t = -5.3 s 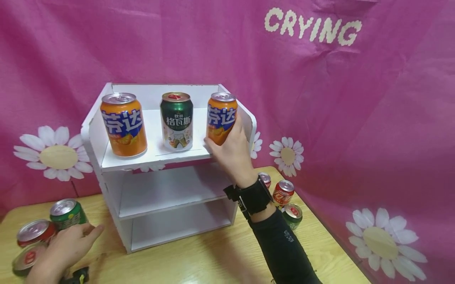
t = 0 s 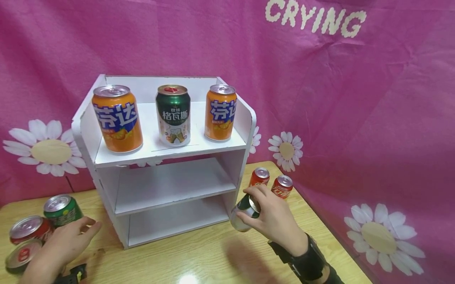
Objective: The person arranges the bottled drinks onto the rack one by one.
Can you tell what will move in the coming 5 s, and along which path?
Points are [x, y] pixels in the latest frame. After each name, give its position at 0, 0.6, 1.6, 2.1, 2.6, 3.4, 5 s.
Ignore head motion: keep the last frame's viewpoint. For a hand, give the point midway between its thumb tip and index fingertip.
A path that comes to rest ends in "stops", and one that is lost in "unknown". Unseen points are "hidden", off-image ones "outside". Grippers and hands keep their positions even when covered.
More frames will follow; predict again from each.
green and yellow kvass can: [246, 212] [221, 199] [202, 183] [197, 183] [196, 179] [186, 177] [159, 181]
right hand: [243, 201] [217, 185] [196, 172] [193, 171] [199, 169] [188, 182] [163, 188]

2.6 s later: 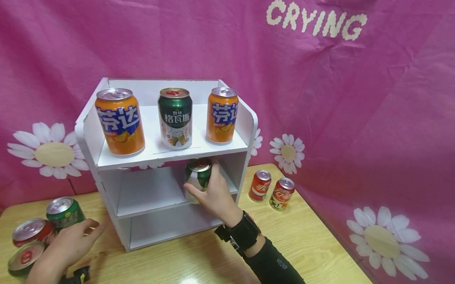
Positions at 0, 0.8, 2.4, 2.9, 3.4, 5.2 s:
green and yellow kvass can: [198, 181] [188, 179] [161, 183] [152, 183] [147, 183] [144, 185]
right hand: [201, 171] [190, 184] [164, 190] [156, 189] stops

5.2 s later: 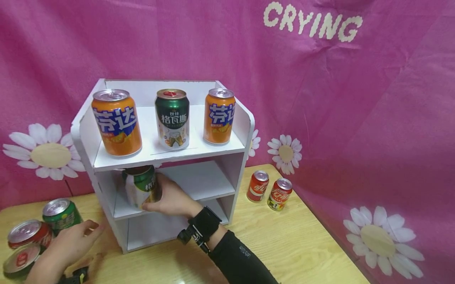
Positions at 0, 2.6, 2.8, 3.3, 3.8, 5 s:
green and yellow kvass can: [141, 186] [134, 188] stops
right hand: [151, 188] [147, 189] [148, 189] [147, 189] [172, 192] [218, 211]

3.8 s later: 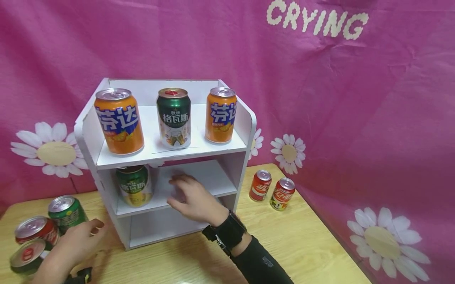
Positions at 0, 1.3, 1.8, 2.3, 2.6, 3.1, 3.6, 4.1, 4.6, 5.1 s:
green and yellow kvass can: [31, 260] hidden [48, 266] [56, 262] [62, 260] [69, 256] [75, 250] [91, 254] [136, 238] [173, 205]
right hand: [174, 190] [220, 210] stops

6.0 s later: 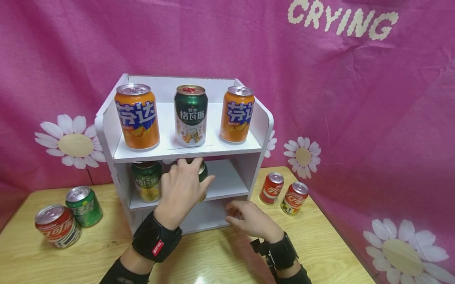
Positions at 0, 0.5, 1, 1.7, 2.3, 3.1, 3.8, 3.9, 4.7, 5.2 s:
left hand: [211, 169] [206, 173] [200, 168] [196, 175] stops

